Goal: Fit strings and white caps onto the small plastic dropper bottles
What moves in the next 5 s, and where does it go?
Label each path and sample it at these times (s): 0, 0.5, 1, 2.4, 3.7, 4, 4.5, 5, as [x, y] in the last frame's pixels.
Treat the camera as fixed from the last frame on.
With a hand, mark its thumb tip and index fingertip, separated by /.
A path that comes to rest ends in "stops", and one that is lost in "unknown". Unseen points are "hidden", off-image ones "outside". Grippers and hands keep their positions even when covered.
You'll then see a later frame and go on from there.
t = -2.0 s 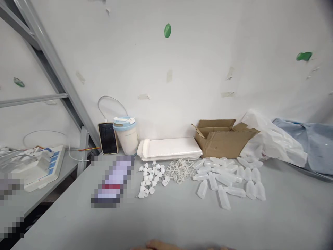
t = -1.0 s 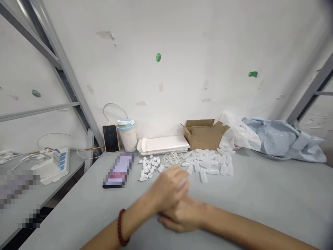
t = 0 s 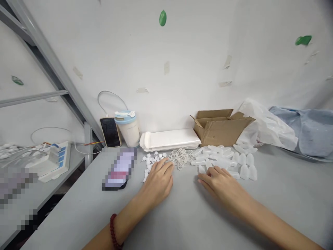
translucent plastic dropper bottle: [202, 171] [200, 178] [195, 184] [196, 199] [193, 203] [171, 190] [166, 195] [168, 196]
short white string: hidden [181, 182] [183, 183] [177, 189] [187, 177] [172, 171] hidden hidden
left hand: [170, 176]/[177, 168] [183, 182]/[183, 185] [185, 183]/[185, 185] [192, 194]/[189, 197] [191, 212]/[197, 194] [169, 199]/[174, 184] [164, 208]/[169, 189] [179, 211]/[174, 182]
right hand: [201, 179]/[202, 183] [210, 183]/[206, 186] [204, 187]/[202, 191] [197, 206]/[191, 195] [196, 201]/[184, 201] [201, 191]/[197, 195] [210, 170]/[206, 172] [210, 171]/[203, 167]

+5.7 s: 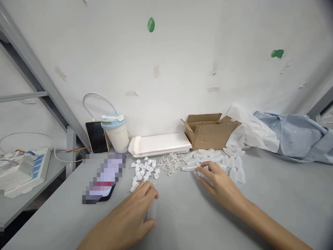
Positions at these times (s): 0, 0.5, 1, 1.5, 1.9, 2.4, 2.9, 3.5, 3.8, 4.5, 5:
translucent plastic dropper bottle: hidden hidden hidden [199, 178] [185, 188] [186, 189] [185, 191] [186, 193] [187, 193] [188, 192] [169, 195]
short white string: hidden hidden hidden [161, 165] [169, 174] [164, 168] [173, 178] [179, 186] [181, 186] [183, 178] [168, 180]
left hand: [145, 219]/[157, 204] [158, 205]/[160, 195] [169, 176]/[174, 180] [158, 168]/[160, 168] [164, 174]/[166, 175] [162, 167]/[161, 167] [168, 179]/[170, 181] [178, 189]/[185, 193] [179, 191]/[187, 194] [185, 200]/[188, 185] [170, 210]/[175, 187]
right hand: [201, 175]/[195, 172] [201, 175]/[195, 173] [199, 172]/[194, 171] [197, 180]/[193, 182] [191, 193]/[187, 188] [191, 195]/[186, 189] [190, 198]/[185, 188] [190, 201]/[183, 182] [190, 199]/[181, 183] [189, 193]/[182, 185] [188, 193]/[184, 187]

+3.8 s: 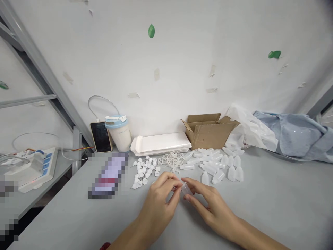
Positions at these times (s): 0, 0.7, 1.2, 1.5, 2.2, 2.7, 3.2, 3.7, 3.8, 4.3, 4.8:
translucent plastic dropper bottle: [186, 190] [186, 189] [169, 191] [160, 199] [158, 202] stops
translucent plastic dropper bottle: [187, 167] [187, 167] [187, 167] [187, 167] [187, 167] [187, 167] [187, 171] [184, 182] [185, 184] [184, 189] [185, 189]
short white string: [180, 183] [182, 176] [168, 178] [161, 179] [158, 182] stops
short white string: hidden hidden hidden hidden hidden hidden hidden [172, 179] [167, 182] [165, 182] [169, 183]
left hand: [178, 187]/[186, 190] [183, 195]/[187, 181] [169, 205]/[174, 184] [159, 214]/[162, 191] [163, 198]/[162, 187] [159, 167]/[163, 164] [157, 164]/[161, 161] [172, 179]/[174, 179] [174, 181]/[176, 181] [175, 181]/[176, 182] [176, 184]/[179, 183]
right hand: [189, 195]/[181, 180] [188, 189]/[182, 182] [187, 189]/[183, 184] [192, 183]/[186, 178] [196, 177]/[189, 172] [192, 178]/[186, 174] [194, 178]/[187, 179] [191, 184]/[190, 185] [190, 185]/[189, 184] [185, 193]/[184, 189] [186, 192]/[184, 188]

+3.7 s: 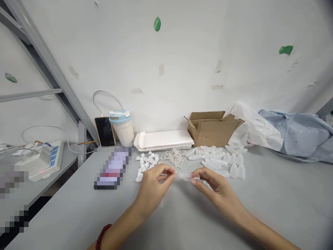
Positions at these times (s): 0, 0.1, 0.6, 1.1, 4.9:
translucent plastic dropper bottle: [187, 177] [188, 178] [187, 184] [187, 183] hidden
short white string: [174, 174] [169, 176] [167, 177] [171, 177] hidden
right hand: [193, 179]/[192, 180] [193, 180]/[191, 179] [187, 188]/[186, 184] [188, 187]/[186, 183] unknown

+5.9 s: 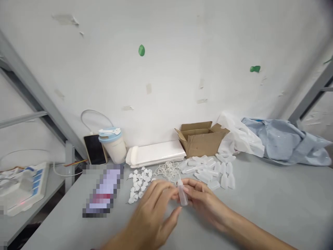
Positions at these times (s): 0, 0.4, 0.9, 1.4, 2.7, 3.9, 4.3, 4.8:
translucent plastic dropper bottle: [183, 194] [180, 212] [179, 221] [163, 211] [160, 222] stops
translucent plastic dropper bottle: [199, 190] [199, 190] [199, 190] [199, 190] [197, 186] [183, 203] [179, 213] [181, 213]
short white string: [179, 176] [175, 189] [174, 196] [163, 189] hidden hidden hidden hidden
short white string: hidden hidden hidden hidden hidden [169, 192] [170, 198] [172, 198]
left hand: [180, 211]/[179, 192] [179, 219]/[180, 201] [182, 229]/[183, 208] [168, 224]/[169, 203] [162, 191]/[169, 189] [164, 196]/[167, 200] [170, 208]/[175, 210] [172, 210]/[177, 213]
right hand: [186, 188]/[181, 188] [182, 205]/[174, 204] [181, 214]/[171, 209] [186, 200]/[180, 198] [195, 192]/[198, 198] [188, 212]/[181, 214] [187, 227]/[177, 234] [190, 226]/[178, 233]

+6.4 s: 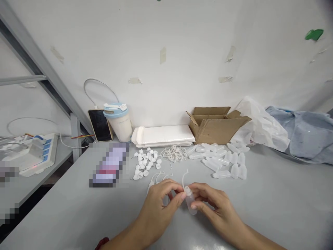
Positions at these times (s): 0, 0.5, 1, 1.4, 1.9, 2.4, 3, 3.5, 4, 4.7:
translucent plastic dropper bottle: [190, 201] [190, 200] [175, 195] [171, 198] [171, 196] stops
short white string: [184, 177] [186, 171] [173, 171] [172, 174] [172, 173] [174, 174] [173, 173] [174, 173] [173, 173] [171, 176]
left hand: [183, 194]/[187, 199] [192, 209]/[193, 190] [174, 203]/[179, 188] [170, 208]/[177, 196] [166, 204]/[177, 194] [168, 205]/[176, 189] [169, 205]/[177, 192] [168, 203]/[177, 187] [170, 206]/[176, 184] [169, 160]/[172, 159]
right hand: [191, 202]/[186, 192] [188, 195]/[186, 189] [190, 189]/[189, 189] [192, 187]/[190, 188] [198, 177]/[195, 179] [200, 177]/[197, 178] [188, 216]/[176, 187] [186, 217]/[175, 187] [187, 216]/[176, 189] [210, 166]/[203, 162]

